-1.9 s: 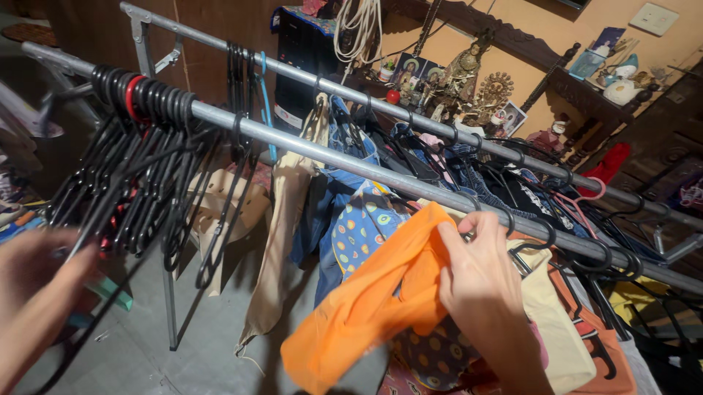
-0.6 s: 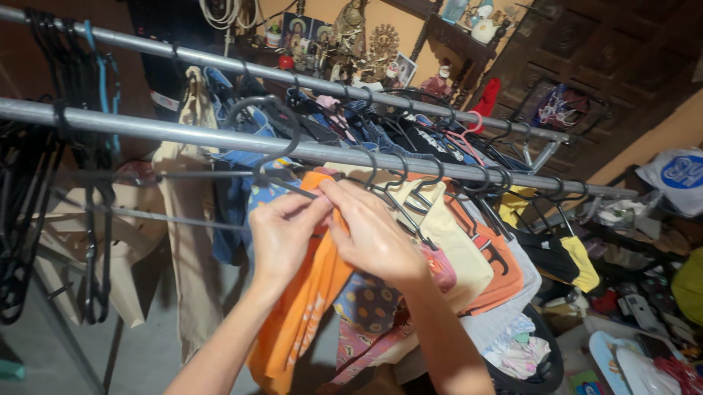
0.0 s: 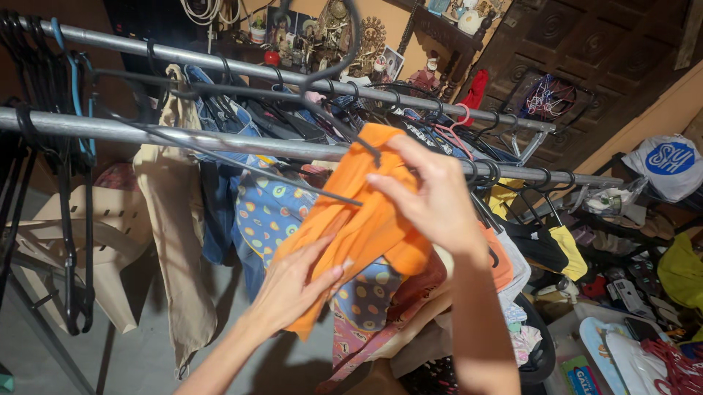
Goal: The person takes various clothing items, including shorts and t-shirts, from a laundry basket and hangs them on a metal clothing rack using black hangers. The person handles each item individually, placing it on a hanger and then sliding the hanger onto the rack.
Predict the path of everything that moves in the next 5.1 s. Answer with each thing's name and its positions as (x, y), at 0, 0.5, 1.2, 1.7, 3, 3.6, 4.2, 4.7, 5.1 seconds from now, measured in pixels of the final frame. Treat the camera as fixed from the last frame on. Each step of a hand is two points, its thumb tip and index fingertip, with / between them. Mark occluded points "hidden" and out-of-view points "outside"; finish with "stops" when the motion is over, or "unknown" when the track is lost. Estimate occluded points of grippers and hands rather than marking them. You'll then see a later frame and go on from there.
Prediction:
orange printed t-shirt: (349, 225) (325, 263) (316, 271) (312, 262) (253, 279) (261, 272) (267, 273) (248, 280) (253, 285)
black plastic hanger: (258, 126) (373, 179) (364, 200) (354, 191) (271, 192) (276, 191) (289, 194) (282, 202) (276, 206)
left hand: (333, 270)/(327, 245) (259, 228)/(250, 217) (214, 188)/(229, 178) (228, 165)/(228, 140) (217, 172)/(213, 162) (233, 176)/(231, 164) (236, 182)/(235, 171) (227, 197)/(223, 188) (212, 202)/(212, 187)
right hand: (373, 179)/(386, 149) (448, 206)/(451, 193) (442, 228)/(446, 220) (431, 214)/(431, 212) (379, 219)/(373, 202) (373, 213)/(373, 201) (359, 216)/(382, 207) (363, 217)/(368, 204) (366, 211)/(369, 209)

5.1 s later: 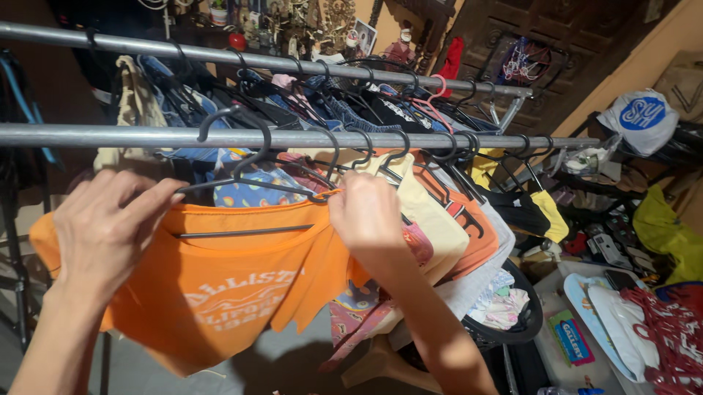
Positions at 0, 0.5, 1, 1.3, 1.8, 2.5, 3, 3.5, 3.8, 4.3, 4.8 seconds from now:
orange printed t-shirt: (225, 280) (238, 277) (250, 258) (252, 244) (256, 219) (269, 233) (266, 238) (267, 243) (273, 241) (278, 248) (300, 253)
black plastic hanger: (242, 197) (232, 195) (239, 198) (248, 188) (267, 172) (278, 167) (281, 177) (274, 176) (283, 177) (282, 187) (311, 186)
blue garment with colorful spots: (258, 189) (258, 189) (258, 189) (258, 189) (258, 189) (258, 189) (258, 189) (258, 189) (258, 189) (309, 200) (331, 198)
cream sleeveless top: (428, 225) (428, 225) (428, 225) (428, 225) (428, 225) (407, 190) (403, 188) (414, 195) (419, 193) (427, 211) (427, 211)
left hand: (176, 199)/(173, 183) (183, 177)/(180, 172) (221, 171)/(219, 167) (224, 172)/(223, 161) (337, 205)/(335, 200) (313, 181)/(302, 182) (307, 189)/(300, 207) (305, 185)/(302, 201) (315, 186)/(310, 206) (246, 175)/(242, 158) (280, 169)/(273, 162)
right hand: (339, 193)/(342, 191) (324, 215)/(324, 218) (303, 209)/(304, 209) (295, 240)/(300, 221) (413, 210)/(414, 203) (422, 202)/(434, 188) (423, 195)/(433, 187) (433, 198)/(441, 189) (429, 195)/(441, 180) (336, 210)/(335, 202) (376, 206)/(369, 199)

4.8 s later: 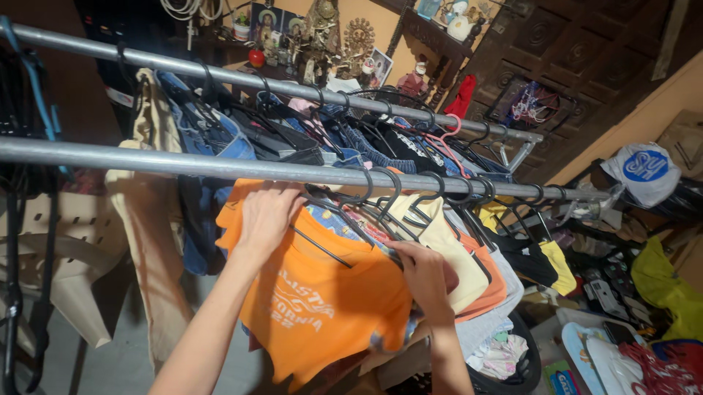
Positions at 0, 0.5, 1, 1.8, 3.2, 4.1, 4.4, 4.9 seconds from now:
orange printed t-shirt: (313, 291) (323, 276) (311, 284) (131, 353) stops
black plastic hanger: (335, 225) (328, 223) (309, 228) hidden hidden hidden hidden hidden
light blue patterned shorts: hidden hidden hidden (530, 342) (577, 343) (444, 345) (307, 361) (253, 327)
blue garment with colorful spots: (346, 228) (353, 261) stops
left hand: (302, 201)/(296, 193) (292, 197)/(294, 186) (269, 215)/(264, 207) (557, 385)/(561, 374) (585, 310)/(596, 313) (434, 317)/(433, 262) (317, 248)/(346, 212) outside
right hand: (398, 249)/(391, 241) (405, 257)/(396, 246) (460, 301)/(469, 294) (515, 346)/(521, 353) (621, 365)/(603, 342) (418, 281)/(419, 265) (326, 328)/(336, 271) (279, 243)/(272, 236)

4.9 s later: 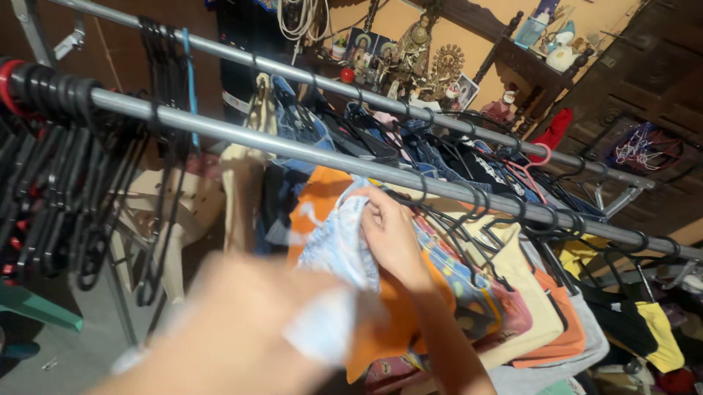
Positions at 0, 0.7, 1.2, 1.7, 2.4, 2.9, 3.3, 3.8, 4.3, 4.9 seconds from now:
light blue patterned shorts: (330, 263) (261, 315) (352, 286) (385, 296) (378, 296) (360, 285) (362, 289) (357, 284) (338, 269) (358, 277)
black plastic hanger: hidden hidden hidden hidden (81, 158) (86, 159) (75, 162) (5, 241) (98, 215) (232, 202)
left hand: (319, 327)/(321, 305) (298, 239)/(293, 230) (274, 211)/(273, 206) (282, 252)/(280, 251) (127, 177)/(118, 171) (98, 187)/(84, 185) (75, 182)/(73, 179) outside (148, 300)/(157, 285) (358, 205)/(353, 212)
right hand: (356, 211)/(350, 205) (360, 266)/(358, 264) (469, 277)/(458, 256) (496, 280)/(489, 254) (438, 254)/(432, 222) (438, 241)/(428, 215) (426, 242)/(416, 214) (422, 242)/(411, 210) (401, 242)/(395, 196) (389, 220)/(385, 187)

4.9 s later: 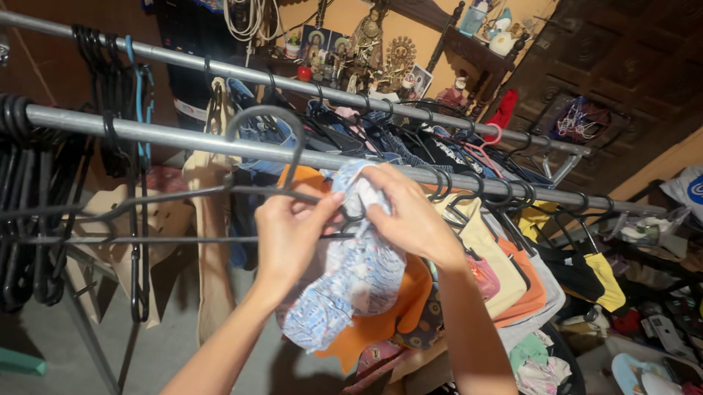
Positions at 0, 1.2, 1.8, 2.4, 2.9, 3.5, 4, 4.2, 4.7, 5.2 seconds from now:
light blue patterned shorts: (346, 263) (328, 255) (311, 251) (327, 231) (299, 264) (288, 241) (304, 284) (302, 267) (316, 277) (310, 275)
black plastic hanger: (209, 208) (325, 184) (334, 179) (344, 170) (332, 185) (310, 167) (340, 214) (328, 196) (346, 205) (331, 205)
left hand: (337, 195)/(332, 203) (246, 243)/(224, 228) (254, 197)/(211, 191) (273, 200)/(266, 178) (225, 199)/(215, 184) (176, 178)/(170, 169) (223, 209)/(219, 194) (217, 191)/(212, 180) (215, 200)/(214, 178) (213, 199)/(208, 190)
right hand: (368, 205)/(359, 174) (428, 222)/(423, 210) (423, 221)/(421, 205) (422, 214)/(419, 200) (432, 220)/(416, 206) (456, 201)/(438, 196) (435, 228)/(416, 229) (429, 241)/(425, 229) (450, 256)/(443, 251) (428, 259)/(435, 245)

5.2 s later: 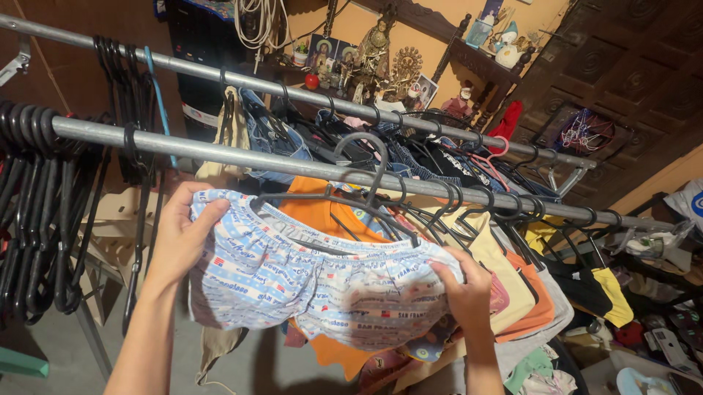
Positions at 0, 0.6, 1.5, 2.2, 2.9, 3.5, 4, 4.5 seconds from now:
light blue patterned shorts: (319, 280) (325, 309) (185, 296) (215, 232) (193, 105) (172, 111) (185, 159) hidden
black plastic hanger: (341, 211) (318, 243) (182, 233) (187, 151) (191, 93) (160, 88) hidden hidden
beige trousers: (227, 137) (227, 137) (227, 137) (224, 149) (233, 143) (226, 153) (225, 155) hidden
left hand: (223, 204)/(218, 195) (273, 257)/(264, 252) (204, 263)/(208, 264) (204, 180)/(202, 183) (206, 127)/(205, 127) (170, 124)/(161, 122) (173, 141)/(157, 129) (329, 258)/(327, 250)
right hand: (436, 265)/(443, 251) (419, 295)/(416, 290) (245, 258)/(243, 240) (221, 193)/(221, 184) (235, 197)/(234, 169) (223, 197)/(230, 183) (238, 240)/(242, 212) (475, 364)/(486, 356)

